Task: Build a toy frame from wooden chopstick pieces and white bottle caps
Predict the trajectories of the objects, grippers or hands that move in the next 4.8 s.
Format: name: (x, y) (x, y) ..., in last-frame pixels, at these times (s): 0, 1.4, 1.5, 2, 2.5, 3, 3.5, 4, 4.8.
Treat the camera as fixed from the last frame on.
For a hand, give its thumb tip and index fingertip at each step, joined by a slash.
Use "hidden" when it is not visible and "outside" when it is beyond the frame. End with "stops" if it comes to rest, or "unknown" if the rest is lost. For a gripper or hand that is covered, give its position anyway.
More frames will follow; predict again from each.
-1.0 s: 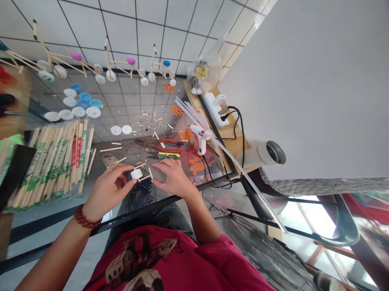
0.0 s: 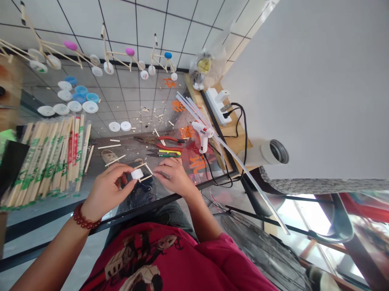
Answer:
white hot glue gun: (203, 133) (203, 133) (203, 133) (203, 133) (203, 133) (203, 133) (203, 133) (203, 132) (211, 133)
left hand: (135, 179)/(134, 173) (136, 180)/(133, 175) (136, 180)/(134, 175) (136, 179)/(134, 174) (136, 179)/(135, 173) (135, 178)/(134, 173) (136, 179)/(135, 170) (106, 170)/(102, 166) (113, 170)/(115, 165)
right hand: (154, 173)/(153, 174) (157, 171)/(149, 170) (157, 171)/(148, 170) (156, 171)/(149, 171) (155, 170)/(148, 168) (157, 170)/(147, 168) (158, 170)/(148, 167) (201, 146)/(209, 138) (203, 140)/(198, 136)

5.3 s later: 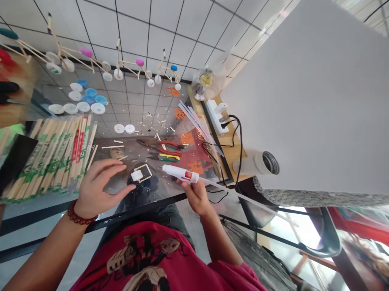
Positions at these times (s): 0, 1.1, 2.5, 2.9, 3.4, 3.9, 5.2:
white hot glue gun: (182, 174) (178, 174) (177, 174) (178, 174) (177, 175) (177, 173) (168, 167)
left hand: (130, 180)/(127, 169) (136, 181)/(138, 174) (134, 181)/(139, 175) (134, 181)/(140, 175) (134, 180)/(139, 173) (124, 172)/(125, 166) (119, 167)/(120, 164)
right hand: (183, 182)/(176, 180) (178, 184)/(173, 178) (177, 184)/(172, 176) (178, 184)/(173, 178) (178, 184)/(173, 178) (178, 181)/(174, 177) (171, 175)/(170, 173)

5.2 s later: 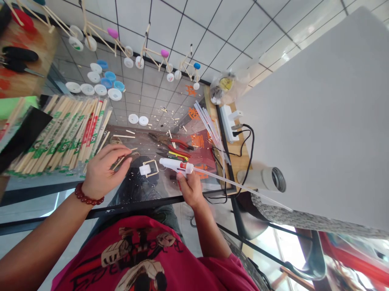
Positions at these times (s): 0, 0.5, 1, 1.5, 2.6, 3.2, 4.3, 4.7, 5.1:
white hot glue gun: (177, 166) (179, 168) (177, 166) (178, 167) (183, 170) (184, 179) stops
right hand: (178, 174)/(176, 171) (180, 175)/(179, 177) (178, 174)/(176, 171) (179, 175)/(178, 168) (183, 179)/(179, 173) (184, 188)/(180, 185) (184, 189)/(181, 184) stops

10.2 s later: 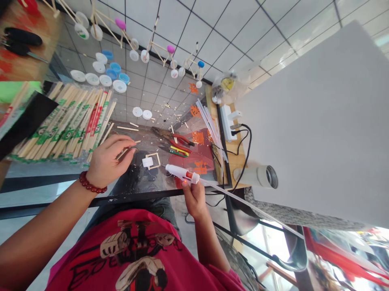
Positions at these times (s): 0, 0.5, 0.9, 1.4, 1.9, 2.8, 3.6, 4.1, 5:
white hot glue gun: (184, 174) (184, 176) (183, 176) (220, 148) (210, 129) (212, 129) (212, 132) (215, 136) (215, 136)
left hand: (133, 149)/(136, 147) (133, 149)/(136, 147) (132, 148)/(136, 146) (131, 147)/(134, 145) (125, 141)/(128, 139) (112, 132)/(111, 126) (100, 128)/(105, 125) (105, 129)/(108, 126) (133, 113)/(134, 102)
right hand: (184, 182)/(182, 175) (183, 183)/(181, 177) (182, 184)/(179, 181) (212, 153)/(208, 150) (205, 133)/(206, 131) (206, 132)/(212, 130) (204, 135)/(210, 135) (205, 142)/(208, 143) (194, 139)/(193, 140)

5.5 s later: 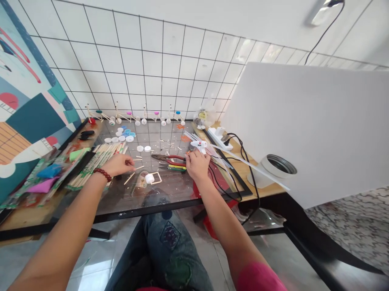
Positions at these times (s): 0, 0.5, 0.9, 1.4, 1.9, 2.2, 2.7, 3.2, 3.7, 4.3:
short wooden chopstick piece: (139, 168) (118, 149) (124, 151) (131, 152) (139, 157) (133, 151) (142, 156) (141, 156) (139, 154) (142, 160)
left hand: (137, 169)/(132, 168) (121, 152)/(121, 153) (132, 160)/(136, 160) (129, 158)/(132, 153) (135, 161)/(136, 163) (141, 155)/(140, 153) (147, 159)/(148, 159) stops
right hand: (186, 155)/(187, 157) (186, 156)/(187, 158) (187, 156)/(187, 158) (186, 156)/(187, 158) (186, 156)/(186, 159) (159, 152)/(157, 153) (141, 152)/(142, 153) (140, 150)/(141, 151) (141, 149)/(141, 149) (140, 152)/(143, 154)

